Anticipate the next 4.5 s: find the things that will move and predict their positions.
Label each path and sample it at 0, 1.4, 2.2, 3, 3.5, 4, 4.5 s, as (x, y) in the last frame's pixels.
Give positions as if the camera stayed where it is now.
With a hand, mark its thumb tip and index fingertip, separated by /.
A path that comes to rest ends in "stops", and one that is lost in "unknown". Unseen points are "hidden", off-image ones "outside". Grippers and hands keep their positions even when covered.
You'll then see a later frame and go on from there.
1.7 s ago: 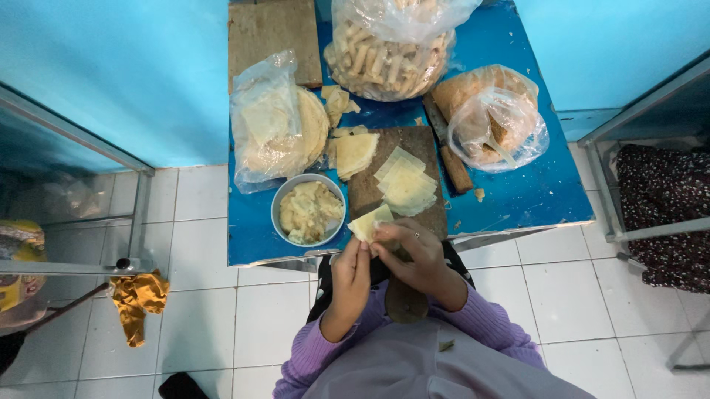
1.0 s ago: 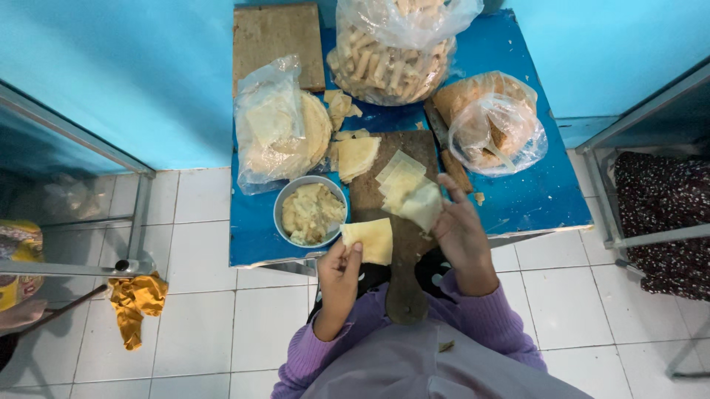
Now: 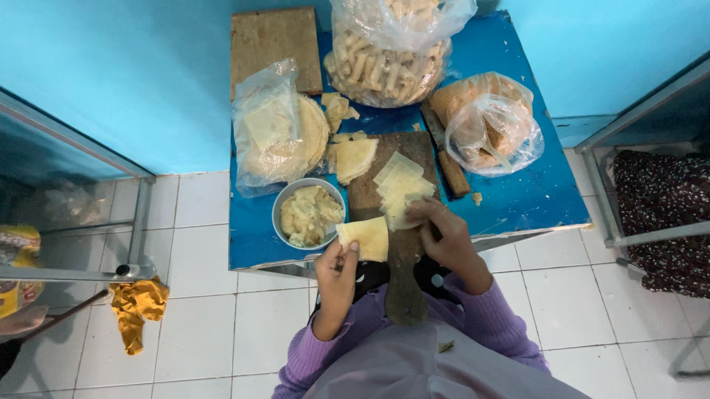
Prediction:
thin pale yellow pastry wrapper: (364, 238) (371, 227) (368, 236) (366, 232) (378, 230) (382, 234) (369, 243)
thin pale yellow pastry wrapper: hidden hidden (438, 194) (405, 209) (408, 205) (408, 205) hidden
left hand: (356, 245)/(361, 237) (369, 246)/(372, 245) (358, 244)/(365, 245) (358, 246)/(364, 237) (377, 250)/(379, 231) (377, 249)/(377, 239) (357, 246)/(362, 238)
right hand: (426, 221)/(415, 205) (377, 245)/(381, 224) (448, 198)/(458, 172) (417, 230)/(414, 209) (388, 251)/(393, 233) (397, 245)/(406, 221) (430, 220)/(434, 210)

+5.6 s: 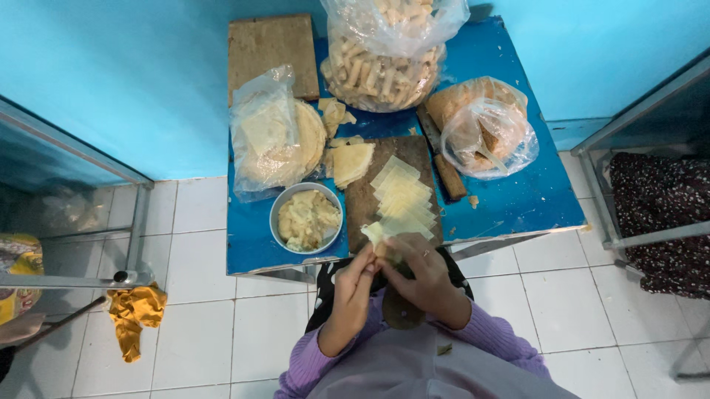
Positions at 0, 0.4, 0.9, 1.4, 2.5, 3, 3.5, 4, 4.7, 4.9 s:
small bowl of yellow paste: (306, 218) (306, 218) (306, 218) (306, 218) (306, 218) (306, 218) (306, 218) (308, 218) (332, 224) (331, 224)
thin pale yellow pastry wrapper: (379, 236) (381, 241) (367, 253) (359, 252) (402, 253) stops
left hand: (369, 265)/(374, 243) (383, 260)/(376, 244) (362, 253)/(354, 260) (352, 251)/(350, 247) (387, 255)/(371, 237) (384, 249)/(380, 232) (384, 247)/(382, 232) (345, 237)/(263, 210) (357, 246)/(324, 230) (355, 246)/(324, 230)
right hand: (382, 263)/(391, 239) (395, 252)/(400, 225) (424, 237)/(432, 204) (413, 248)/(408, 235) (417, 253)/(426, 221) (418, 249)/(426, 221) (423, 244)/(430, 222) (421, 244)/(421, 223) (366, 243)/(341, 226) (363, 245)/(342, 226)

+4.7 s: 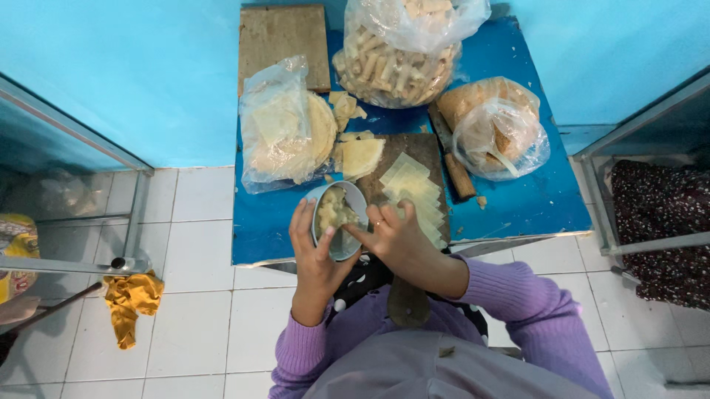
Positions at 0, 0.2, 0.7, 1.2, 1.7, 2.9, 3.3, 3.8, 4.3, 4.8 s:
small bowl of yellow paste: (338, 219) (336, 219) (334, 220) (335, 219) (336, 218) (333, 214) (319, 210) stops
left hand: (361, 242)/(331, 225) (359, 242)/(331, 224) (359, 242)/(334, 224) (359, 241)/(333, 224) (358, 240)/(332, 224) (359, 239)/(314, 215) (372, 254)/(341, 228) (401, 266)/(403, 246) stops
right hand: (370, 239)/(346, 222) (367, 241)/(347, 221) (361, 238)/(347, 219) (371, 246)/(348, 243) (370, 244)/(350, 235) (379, 245)/(359, 245) (438, 222)/(421, 209) (421, 252)/(413, 227) (425, 255)/(417, 232) (423, 244)/(412, 223)

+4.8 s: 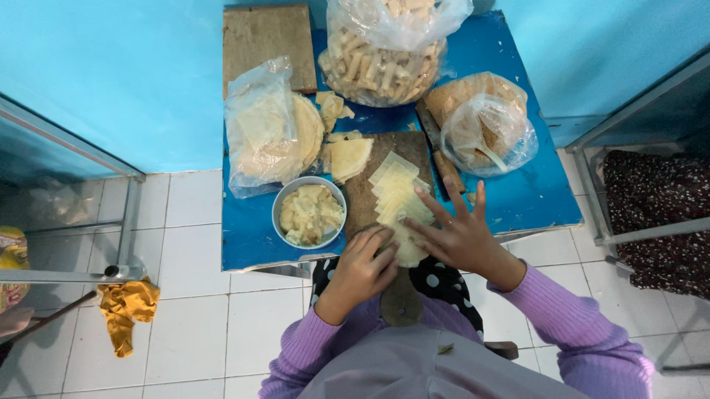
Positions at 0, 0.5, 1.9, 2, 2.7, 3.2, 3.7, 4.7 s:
white plastic spoon: (491, 155) (491, 155) (491, 155) (491, 155) (488, 155) (486, 154) (489, 152) (492, 195)
left hand: (396, 261)/(397, 245) (396, 262)/(395, 249) (399, 219)/(394, 191) (399, 218)/(394, 190) (397, 216)/(392, 188) (392, 254)/(375, 246) (385, 251)/(376, 248) (381, 255)/(370, 237)
right hand: (417, 242)/(405, 221) (416, 230)/(404, 205) (415, 202)/(395, 164) (412, 198)/(394, 161) (430, 173)/(426, 145) (491, 159)/(511, 137) (503, 151)/(521, 130) (519, 201)/(540, 181)

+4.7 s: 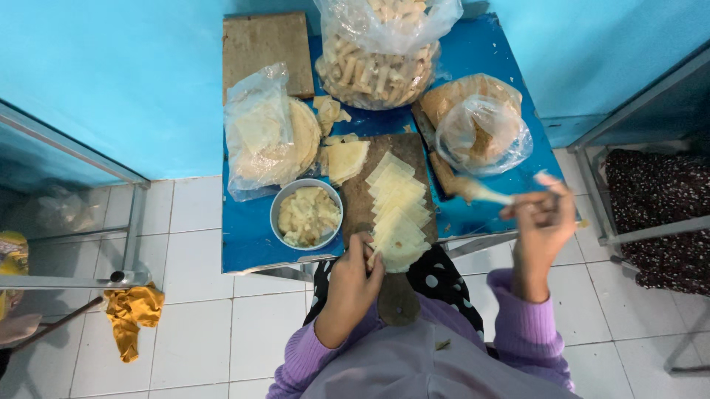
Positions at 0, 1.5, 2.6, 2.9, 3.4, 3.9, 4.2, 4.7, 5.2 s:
white plastic spoon: (490, 195) (509, 176) (480, 155) stops
left hand: (380, 256)/(370, 239) (376, 255)/(362, 238) (379, 254)/(365, 238) (379, 254)/(365, 238) (382, 256)/(368, 240) (386, 263)/(370, 243) (384, 262)/(379, 250) (389, 269)/(394, 256) (388, 271)/(393, 255)
right hand: (517, 200)/(538, 180) (531, 190)/(554, 185) (397, 243)/(389, 213) (399, 255)/(391, 232) (424, 258)/(435, 230) (413, 267)/(430, 241) (409, 263)/(427, 243) (407, 266)/(417, 256) (409, 275)/(405, 259)

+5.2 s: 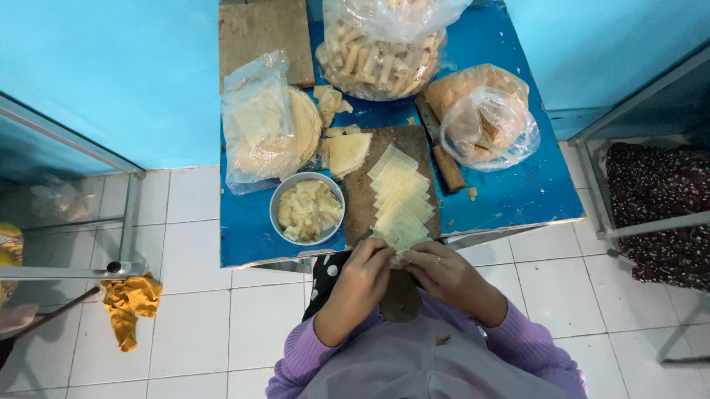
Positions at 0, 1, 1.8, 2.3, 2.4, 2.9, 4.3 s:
white plastic spoon: (484, 149) hidden hidden hidden hidden hidden (500, 135)
thin pale yellow pastry wrapper: (398, 255) (395, 245) (396, 240) (391, 230) (392, 227) (404, 218) hidden
left hand: (388, 265)/(394, 250) (388, 260)/(391, 248) (385, 250)/(390, 241) (385, 244)/(387, 234) (385, 238)/(387, 226) (397, 242)/(384, 209) (382, 240)/(369, 236)
right hand: (409, 270)/(406, 254) (406, 255)/(405, 237) (406, 245)/(401, 219) (401, 238)/(395, 224) (401, 237)/(396, 222) (412, 233)/(417, 199) (512, 149)/(522, 129)

